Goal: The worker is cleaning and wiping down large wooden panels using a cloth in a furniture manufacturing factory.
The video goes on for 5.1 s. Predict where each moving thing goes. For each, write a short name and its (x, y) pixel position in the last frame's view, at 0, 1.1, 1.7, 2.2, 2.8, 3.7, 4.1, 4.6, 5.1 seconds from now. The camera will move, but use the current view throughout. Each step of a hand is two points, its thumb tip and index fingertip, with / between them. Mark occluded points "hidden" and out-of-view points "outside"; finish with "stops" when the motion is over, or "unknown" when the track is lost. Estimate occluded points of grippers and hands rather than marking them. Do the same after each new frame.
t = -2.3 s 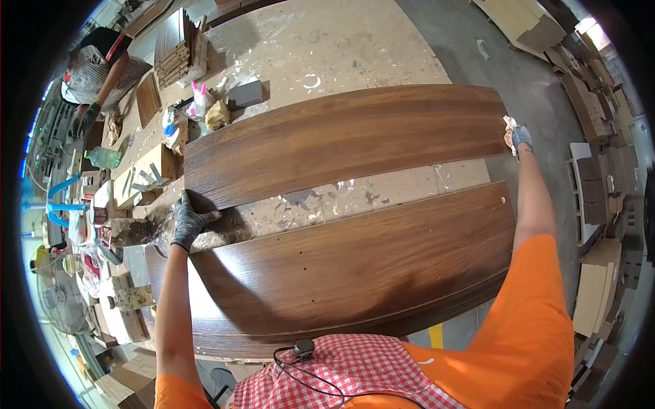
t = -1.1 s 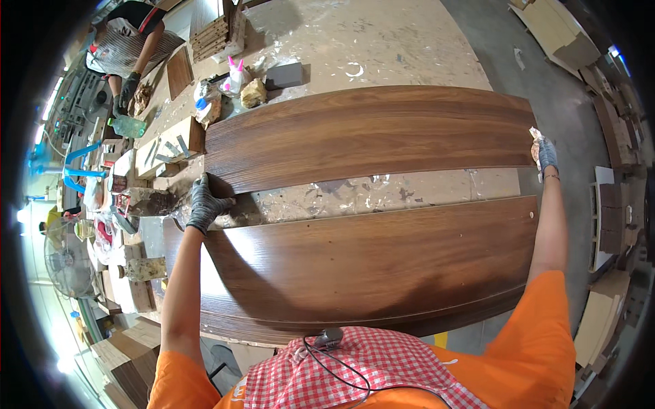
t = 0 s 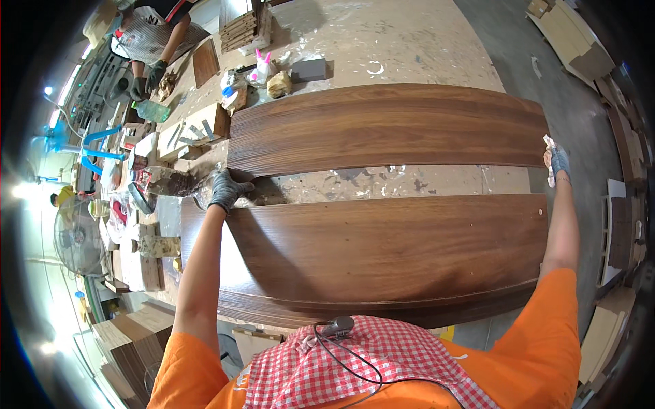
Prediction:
long brown wooden panel: (391, 126) (378, 114) stops
stained white cloth: (550, 160) (408, 216) (222, 245) (263, 251) (244, 255) (193, 244) stops
small yellow sanding pad: hidden (180, 264) (189, 252) (181, 244) (272, 253) (201, 175) (204, 177) (214, 176) (220, 189)
left hand: (251, 190)/(235, 172) (190, 276)/(188, 267) (196, 259)/(178, 252) (186, 257)/(174, 247) (266, 277)/(254, 247) (209, 247)/(202, 238) stops
right hand: (545, 138)/(543, 143) (401, 239)/(403, 213) (230, 265)/(223, 248) (255, 274)/(261, 252) (278, 262)/(280, 239) (198, 175)/(199, 170) (198, 179)/(200, 171) (211, 179)/(215, 170) (217, 191)/(222, 180)

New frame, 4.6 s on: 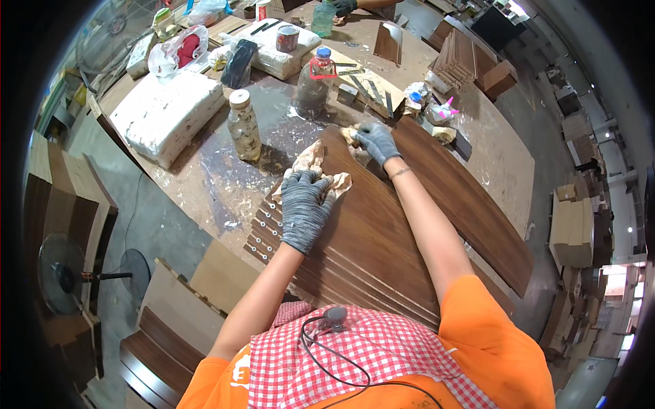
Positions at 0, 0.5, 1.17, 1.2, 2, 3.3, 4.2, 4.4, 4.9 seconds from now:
stained white cloth: (311, 172) (312, 172) (316, 171) (315, 171) (314, 172) (321, 168) (300, 159) (302, 159) (295, 157)
small yellow sanding pad: (351, 135) (356, 152) (354, 144) (351, 146) (353, 149) (462, 249) (490, 276) (509, 299) (511, 303)
left hand: (330, 193)/(328, 179) (331, 193)/(328, 179) (330, 192)/(330, 178) (331, 192)/(330, 179) (328, 191)/(327, 178) (322, 189)/(322, 176) (297, 175)/(294, 164) (298, 175)/(296, 166) (292, 172)/(290, 163)
right hand: (351, 136)/(354, 131) (357, 152)/(362, 147) (356, 144)/(362, 144) (352, 142)/(359, 142) (349, 145)/(356, 154) (458, 245)/(459, 251) (487, 274)/(490, 277) (505, 300)/(510, 299) (511, 299)/(509, 305)

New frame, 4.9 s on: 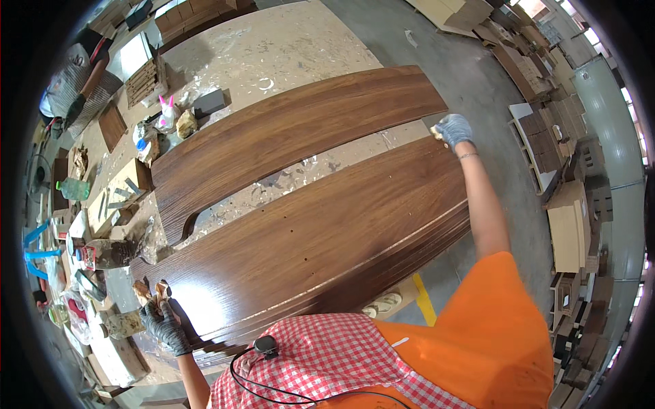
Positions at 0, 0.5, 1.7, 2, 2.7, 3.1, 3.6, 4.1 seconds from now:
stained white cloth: (152, 294) (154, 294) (160, 293) (160, 294) (159, 295) (160, 294) (160, 295) (156, 261)
small yellow sanding pad: (438, 132) (301, 181) (161, 252) (145, 242) (155, 244) (144, 246) (157, 253) (270, 258)
left hand: (162, 303)/(155, 299) (162, 301)/(155, 299) (172, 296)/(165, 297) (173, 293)/(167, 293) (172, 294)/(166, 293) (173, 295)/(166, 292) (170, 296)/(165, 297) (172, 253)/(149, 250)
right hand: (434, 128)/(439, 133) (291, 180)/(308, 175) (156, 255)/(165, 244) (140, 244)/(148, 235) (144, 243)/(150, 227) (138, 244)/(145, 234) (154, 255)/(158, 242) (279, 254)/(269, 243)

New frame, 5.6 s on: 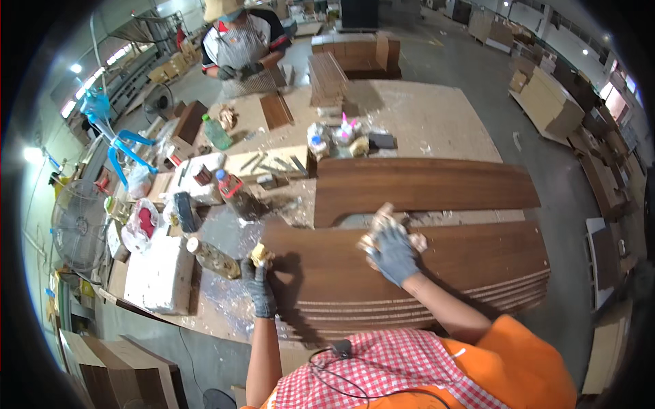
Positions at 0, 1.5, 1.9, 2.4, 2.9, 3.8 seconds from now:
long brown wooden panel with drilled holes: (422, 261) (422, 261) (422, 261) (422, 261) (422, 261) (394, 265)
stained white cloth: (389, 232) (542, 265) (564, 261) (519, 223) (526, 223) (555, 210)
small yellow sanding pad: (259, 254) (235, 223) (236, 222) (237, 225) (249, 206) (205, 194)
left hand: (260, 261)/(258, 254) (231, 222)/(235, 220) (233, 224)/(234, 218) (232, 226)/(233, 217) (247, 206)/(253, 211) (210, 189)/(218, 182)
right hand: (370, 248)/(379, 224) (539, 265)/(545, 258) (573, 256)/(566, 252) (509, 223)/(518, 213) (520, 216)/(524, 216) (563, 202)/(559, 204)

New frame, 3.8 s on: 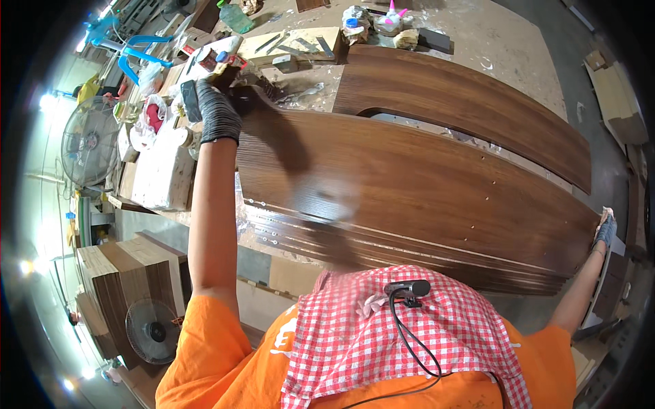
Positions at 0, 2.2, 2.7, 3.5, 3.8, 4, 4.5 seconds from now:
long brown wooden panel with drilled holes: (425, 189) (442, 203) stops
stained white cloth: (606, 220) (424, 170) (390, 167) (315, 198) (342, 186) (352, 170) (318, 154)
small yellow sanding pad: (217, 74) (231, 216) (212, 211) (379, 209) (426, 209) (430, 204) (417, 217)
left hand: (222, 67)/(234, 60) (222, 220)/(232, 208) (211, 221)/(210, 208) (324, 236)/(325, 197) (351, 216)/(353, 183) (356, 201)/(362, 168) (317, 182)/(328, 162)
right hand: (616, 219)/(611, 216) (423, 178)/(436, 156) (366, 178)/(374, 157) (375, 223)/(389, 194) (442, 215)/(424, 201) (444, 210)/(425, 195) (434, 223)/(418, 211)

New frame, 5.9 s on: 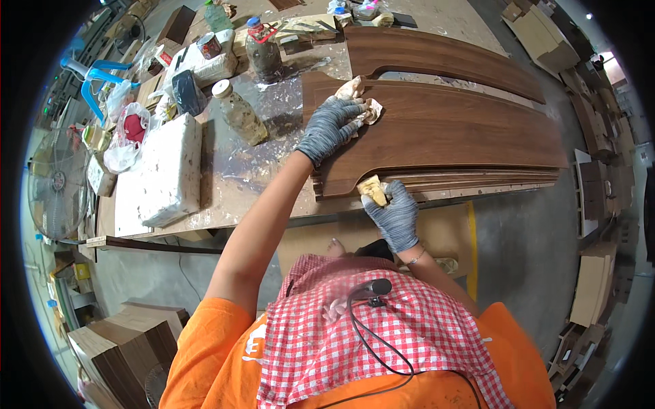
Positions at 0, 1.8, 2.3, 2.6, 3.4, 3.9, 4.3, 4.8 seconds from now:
stained white cloth: (356, 105) (355, 103) (353, 104) (354, 103) (338, 105) (319, 110) (315, 109) (321, 107)
small yellow sanding pad: (372, 189) (381, 169) (431, 166) (484, 167) (495, 168) (559, 174) (561, 170) (544, 170)
left hand: (358, 122)/(366, 105) (357, 122)/(361, 108) (349, 125)/(356, 109) (351, 125)/(357, 111) (336, 131)/(335, 111) (319, 135)/(315, 117) (313, 134)/(310, 117) (319, 133)/(314, 115)
right hand: (364, 195)/(380, 194) (375, 174)/(390, 174) (422, 167)/(436, 172) (477, 166)/(485, 174) (490, 170)/(498, 173) (557, 172)/(560, 176) (562, 167)/(563, 174) (542, 167)/(545, 174)

